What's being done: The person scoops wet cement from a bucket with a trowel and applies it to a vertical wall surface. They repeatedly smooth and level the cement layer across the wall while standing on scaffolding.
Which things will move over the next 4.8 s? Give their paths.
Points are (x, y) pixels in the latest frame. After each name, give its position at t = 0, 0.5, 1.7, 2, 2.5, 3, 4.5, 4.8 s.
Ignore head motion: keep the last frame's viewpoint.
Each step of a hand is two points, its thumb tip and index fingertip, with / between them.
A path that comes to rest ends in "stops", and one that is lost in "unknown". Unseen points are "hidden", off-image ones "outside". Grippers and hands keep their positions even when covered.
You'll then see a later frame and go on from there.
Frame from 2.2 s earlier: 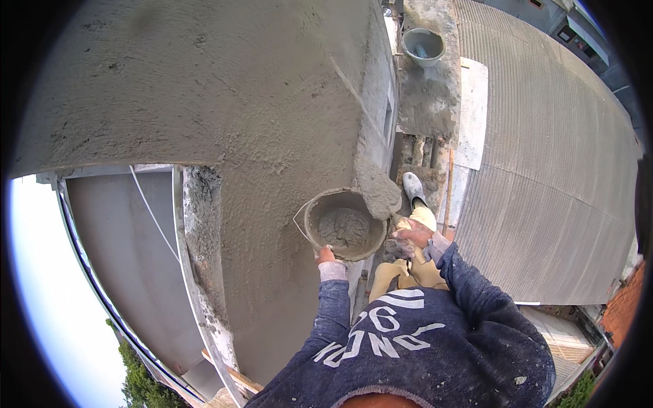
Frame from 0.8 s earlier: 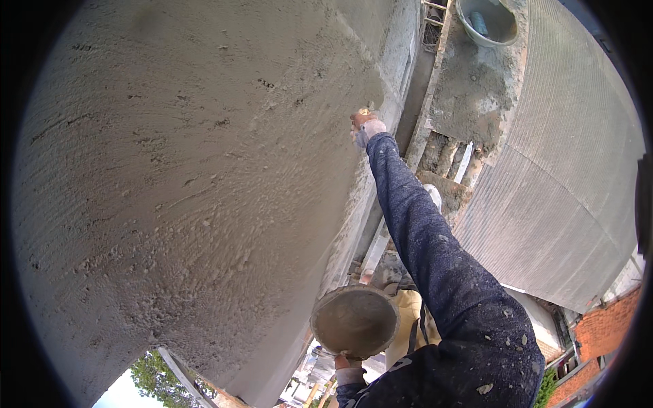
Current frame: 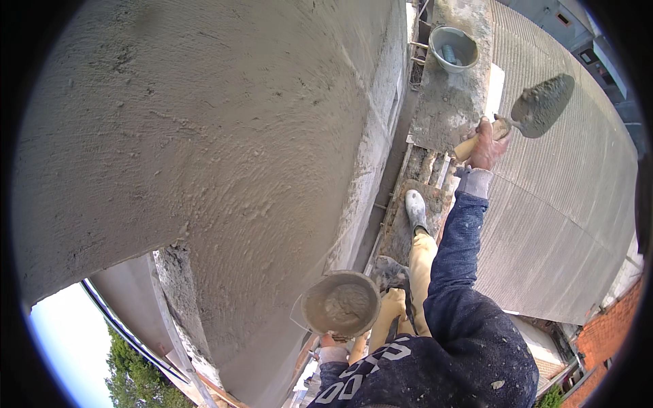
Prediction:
cement-coated bucket with wire handle: (342, 305) (340, 286) (335, 266) (340, 244) (320, 295) (320, 332) (320, 316) (318, 303)
steel trowel with wooden handle: (530, 113) (355, 222) (350, 269) (363, 273) (580, 181) (268, 121) (565, 215) (341, 300)
left hand: (334, 331)/(336, 324) (329, 312)/(332, 312) (312, 295)/(302, 279) (319, 271)/(313, 262) (302, 316)/(303, 313) (314, 357)/(317, 355) (311, 341)/(314, 339) (307, 326)/(308, 322)
right hand: (477, 123)/(487, 121) (380, 270)/(384, 245) (376, 313)/(374, 295) (383, 315)/(382, 303) (534, 215)/(539, 203) (278, 185)/(289, 164) (475, 188)/(499, 185) (365, 321)/(359, 302)

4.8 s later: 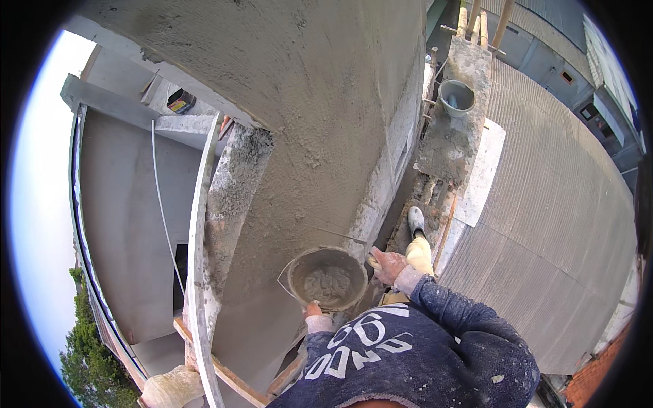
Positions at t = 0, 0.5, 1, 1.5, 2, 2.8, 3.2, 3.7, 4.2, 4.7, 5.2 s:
cement-coated bucket with wire handle: (326, 279) (344, 239) (341, 232) (329, 257) (315, 308) (320, 322) (314, 314) (317, 315) (336, 276) (339, 246) (344, 240)
steel trowel with wooden handle: (359, 248) (365, 241) (356, 246) (395, 171) (372, 71) (308, 40) (342, 93) (343, 197) (349, 264) (367, 227) (350, 246)
left hand: (312, 300)/(313, 299) (331, 262)/(317, 249) (322, 255)/(314, 244) (315, 277)/(315, 276) (306, 324)/(305, 325) (313, 330)/(311, 331) (314, 336)/(311, 336) (312, 336)/(309, 336) (323, 297)/(319, 294) (325, 272)/(311, 253) (323, 266)/(313, 251)
right hand: (377, 270)/(374, 252) (385, 266)/(385, 255) (374, 278)/(374, 271) (411, 236)/(400, 220) (360, 135)/(374, 120) (283, 82)/(295, 69) (364, 137)/(342, 122) (383, 229)/(382, 208) (384, 280)/(379, 263) (387, 262)/(391, 246) (369, 285)/(369, 276)

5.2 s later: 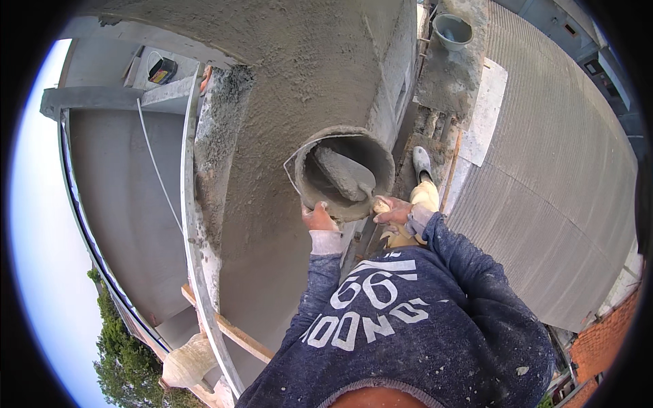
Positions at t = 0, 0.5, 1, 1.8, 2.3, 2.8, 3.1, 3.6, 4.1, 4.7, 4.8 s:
cement-coated bucket with wire handle: (344, 173) (351, 183) (357, 175) (334, 265) (351, 255) (345, 257) (342, 247) (354, 227) (344, 263) (341, 295) (340, 299)
steel trowel with wooden handle: (351, 180) (378, 175) (401, 145) (332, 94) (360, 118) (384, 60) (490, 85) (377, 173) (332, 194) (270, 225) (273, 225)
left hand: (324, 204)/(312, 188) (330, 198)/(329, 198) (340, 189)/(337, 191) (327, 282)/(323, 281) (341, 271)/(340, 271) (335, 275)/(330, 273) (331, 265)/(330, 264) (353, 253)/(348, 253) (348, 286)/(342, 287) (362, 314)/(358, 315) (362, 318)/(357, 320)
right hand: (376, 221)/(374, 210) (397, 210)/(391, 199) (412, 177)/(408, 168) (337, 126)/(345, 119) (351, 120)/(353, 122) (384, 76)/(380, 73) (448, 87)/(460, 87) (397, 205)/(397, 188) (376, 185)/(358, 175) (311, 224)/(300, 221) (314, 224)/(303, 221)

